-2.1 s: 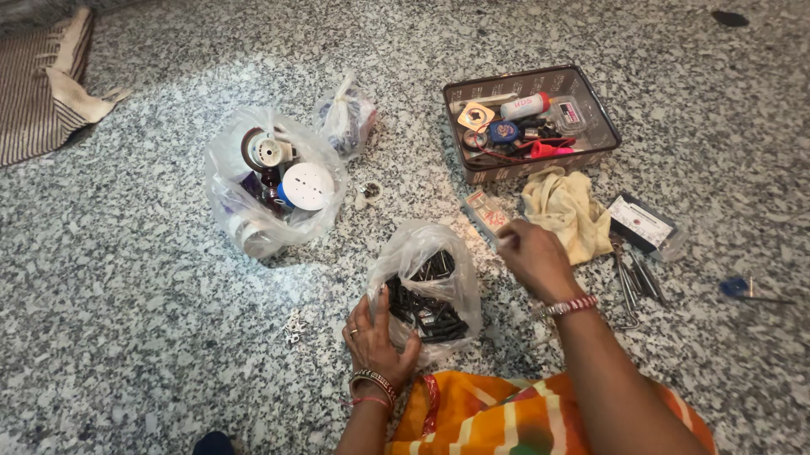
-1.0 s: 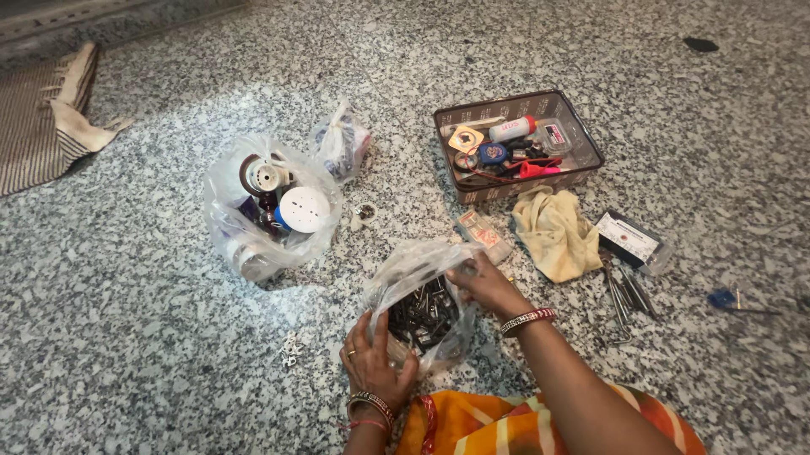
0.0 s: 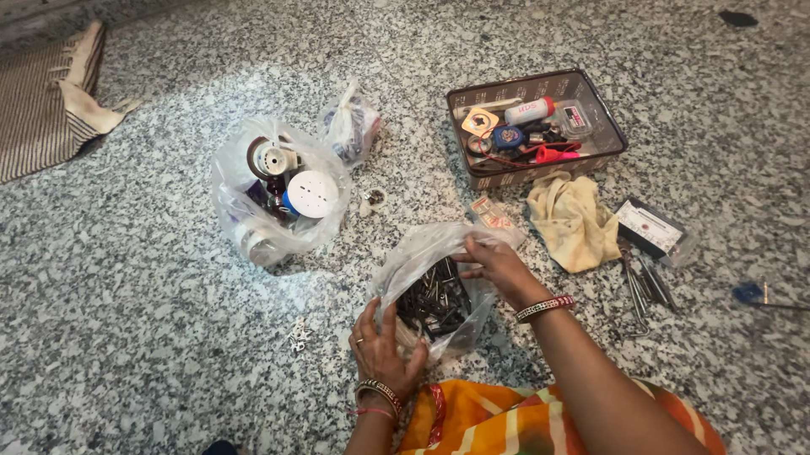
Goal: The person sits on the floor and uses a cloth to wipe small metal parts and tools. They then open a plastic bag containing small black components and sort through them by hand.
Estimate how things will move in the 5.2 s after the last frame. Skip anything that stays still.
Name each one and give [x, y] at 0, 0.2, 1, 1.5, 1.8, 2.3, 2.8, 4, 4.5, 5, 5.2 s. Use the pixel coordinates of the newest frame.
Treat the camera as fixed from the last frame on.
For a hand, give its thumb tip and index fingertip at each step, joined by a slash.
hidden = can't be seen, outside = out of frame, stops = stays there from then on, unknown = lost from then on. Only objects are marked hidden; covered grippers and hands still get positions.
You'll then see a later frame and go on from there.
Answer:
clear plastic bag of small black parts and screws: [433, 291] [429, 289] [449, 267] [464, 266] [471, 267] [468, 259] [458, 257] [466, 261] stops
black plastic wall plug: hidden hidden hidden hidden hidden hidden hidden [442, 249] [447, 262] [435, 252] [426, 257]
left hand: [418, 344]/[392, 304] [412, 327]/[388, 296] [455, 307]/[431, 257] [454, 324]/[450, 311] [444, 299]/[432, 267] [462, 278]/[438, 266] [425, 273]/[413, 269] [427, 281]/[424, 275] [432, 300]/[421, 289] [415, 267]/[415, 266] [419, 261]/[416, 256]
right hand: [467, 239]/[458, 242] [467, 240]/[454, 248] [471, 235]/[454, 252] [480, 229]/[458, 251] [487, 226]/[468, 236] [487, 223]/[468, 245] [481, 226]/[468, 247] [452, 264]/[449, 261] [450, 270]/[450, 266] [448, 261]/[439, 263] [442, 265]/[431, 263]

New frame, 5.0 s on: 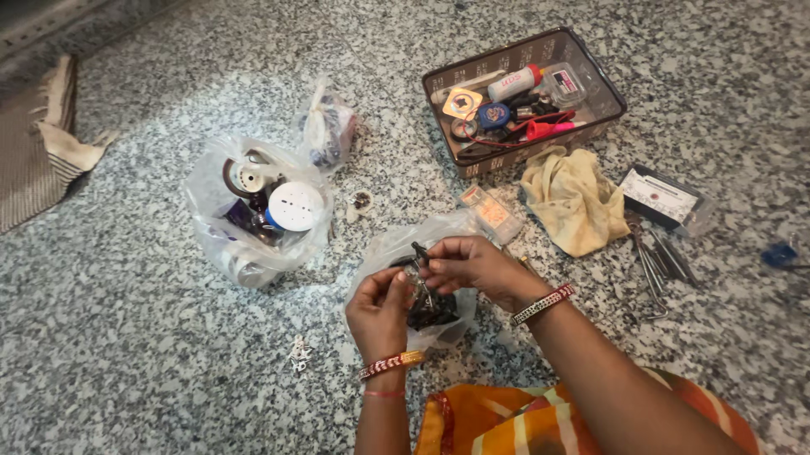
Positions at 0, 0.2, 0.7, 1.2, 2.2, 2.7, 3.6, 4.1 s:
black plastic wall plug: [420, 254] [407, 263] [405, 270] [389, 274] [382, 288] [387, 291] [398, 294] [395, 294]
thin silver screw: hidden hidden hidden [409, 270] [419, 267] [424, 270] [441, 264] [426, 286]
left hand: [401, 274]/[402, 271] [399, 269]/[397, 263] [386, 275]/[388, 272] [363, 282]/[371, 282] [394, 285]/[379, 278] [405, 284]/[395, 277] [390, 297]/[394, 281] [390, 300]/[393, 280]
right hand: [434, 263]/[427, 265] [424, 271]/[415, 269] [418, 280]/[417, 270] [425, 271]/[425, 261] [434, 267]/[432, 254] [434, 262]/[439, 258] [450, 267]/[457, 245] [441, 294]/[448, 263]

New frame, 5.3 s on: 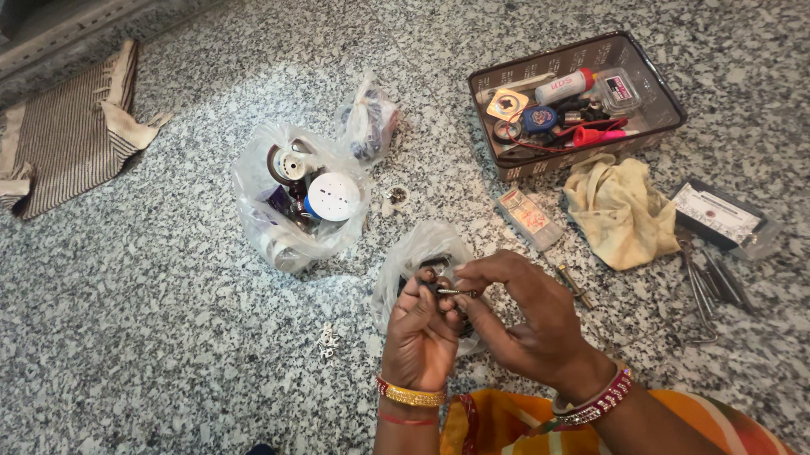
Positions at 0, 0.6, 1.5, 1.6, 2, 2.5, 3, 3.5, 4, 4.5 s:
black plastic wall plug: [430, 289] [416, 289] [425, 303] [428, 298] [439, 302] hidden hidden hidden [494, 317] [488, 314]
left hand: [423, 290]/[427, 275] [415, 287]/[420, 279] [445, 302]/[440, 295] [443, 297]/[445, 280] [439, 307]/[439, 300] [435, 306]/[432, 321] [437, 304]/[441, 305] [438, 302]/[449, 309] [495, 323]/[501, 332] [486, 317]/[497, 339]
right hand: [467, 299]/[472, 268] [468, 295]/[459, 263] [467, 291]/[472, 297] [463, 288]/[467, 291] [466, 297]/[464, 293] [456, 298]/[459, 302] [463, 298]/[464, 297] [467, 289]/[461, 267] [563, 217]/[525, 253] [576, 208]/[541, 248]

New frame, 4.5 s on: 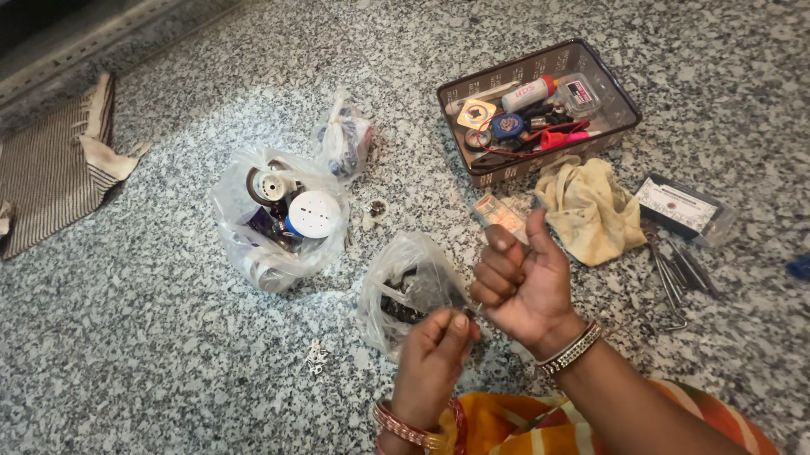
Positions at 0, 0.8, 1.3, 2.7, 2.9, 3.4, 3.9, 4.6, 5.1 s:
black plastic wall plug: [464, 314] [451, 309] [448, 311] [466, 291] [505, 304] [522, 287] hidden hidden hidden
left hand: [463, 316]/[476, 337] [462, 312]/[464, 294] [461, 310]/[465, 297] [474, 305]/[474, 285] [509, 315]/[511, 302] [534, 290]/[526, 291] [485, 336]/[483, 332] [428, 329]/[428, 319] [406, 310]/[415, 307]
right hand: [540, 206]/[509, 247] [504, 232]/[493, 234] [502, 235]/[490, 235] [557, 194]/[549, 200] [571, 184]/[561, 195] [557, 189]/[544, 200] [436, 269]/[426, 285] [455, 303]/[467, 300] [442, 295]/[440, 289]

